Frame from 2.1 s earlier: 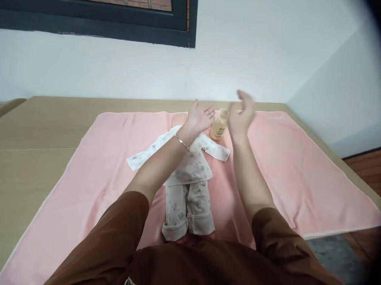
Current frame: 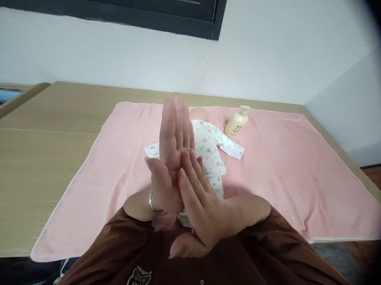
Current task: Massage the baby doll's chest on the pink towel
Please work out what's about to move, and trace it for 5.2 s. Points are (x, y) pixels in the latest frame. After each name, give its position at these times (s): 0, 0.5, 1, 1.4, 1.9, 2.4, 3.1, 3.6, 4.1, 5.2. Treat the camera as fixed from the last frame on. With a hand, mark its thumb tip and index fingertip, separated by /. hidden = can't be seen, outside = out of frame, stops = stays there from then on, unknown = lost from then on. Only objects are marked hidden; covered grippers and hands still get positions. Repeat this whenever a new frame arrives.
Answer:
baby doll in white patterned pajamas: (207, 165) (207, 165) (207, 165) (207, 165) (199, 166) stops
right hand: (165, 250)/(191, 166) (176, 230)/(195, 163) (208, 174)/(209, 119) (189, 136)/(184, 123) (200, 135)/(205, 126) (200, 135)/(203, 126) (195, 138)/(192, 130) (201, 131)/(205, 125) (202, 137)/(202, 134) (202, 132)/(207, 125)

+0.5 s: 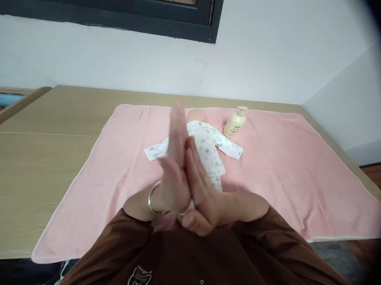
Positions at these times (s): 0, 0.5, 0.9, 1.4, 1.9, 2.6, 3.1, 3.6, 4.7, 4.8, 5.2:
baby doll in white patterned pajamas: (207, 165) (207, 165) (207, 165) (199, 166) stops
left hand: (194, 231)/(182, 141) (200, 164)/(211, 119) (176, 118)/(181, 115) (185, 126)/(191, 127) (185, 127)/(190, 128) (186, 131)/(189, 127) (195, 133)/(194, 129) (192, 131)/(192, 131) (196, 135)/(193, 129) (195, 134)/(192, 129) (193, 133)/(193, 132)
right hand: (173, 227)/(190, 161) (204, 173)/(205, 119) (188, 137)/(182, 124) (198, 135)/(204, 127) (199, 136)/(201, 127) (194, 139)/(191, 130) (199, 132)/(204, 126) (200, 137)/(201, 135) (201, 133)/(206, 126) (201, 132)/(205, 126) (204, 141)/(200, 134)

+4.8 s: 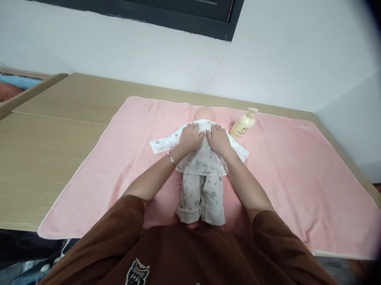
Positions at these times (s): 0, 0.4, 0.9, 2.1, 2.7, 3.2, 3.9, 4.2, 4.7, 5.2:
right hand: (207, 131)/(212, 125) (210, 140)/(207, 132) (207, 135)/(210, 129) (206, 131)/(209, 127) (207, 133)/(210, 127) (202, 136)/(208, 127) (204, 133)/(211, 125) (204, 136)/(210, 126) (202, 140)/(207, 129) (205, 132)/(210, 124)

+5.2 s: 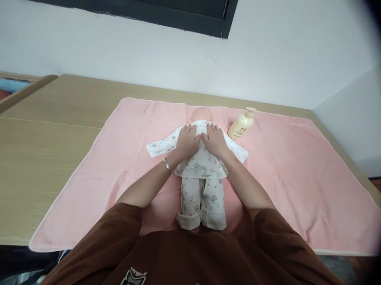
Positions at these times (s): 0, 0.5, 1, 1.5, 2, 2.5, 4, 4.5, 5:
right hand: (203, 133)/(208, 125) (204, 137)/(203, 131) (204, 141)/(203, 136) (205, 136)/(207, 129) (203, 134)/(209, 126) unknown

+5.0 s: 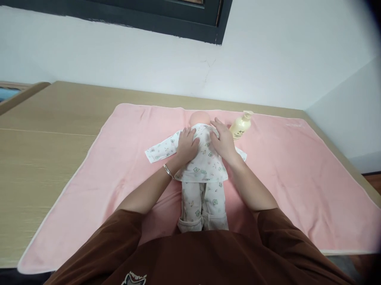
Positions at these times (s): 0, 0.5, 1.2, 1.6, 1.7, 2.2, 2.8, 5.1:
left hand: (197, 138)/(195, 130) (183, 126)/(183, 116) (185, 128)/(185, 118) (202, 141)/(199, 131) (210, 139)/(208, 129) (228, 97)/(235, 105) (220, 101)/(232, 109) (228, 157)/(244, 156)
right hand: (213, 132)/(210, 121) (197, 142)/(194, 132) (195, 144)/(194, 132) (233, 122)/(229, 112) (248, 117)/(244, 107) (243, 121)/(242, 107) (239, 121)/(239, 109) unknown

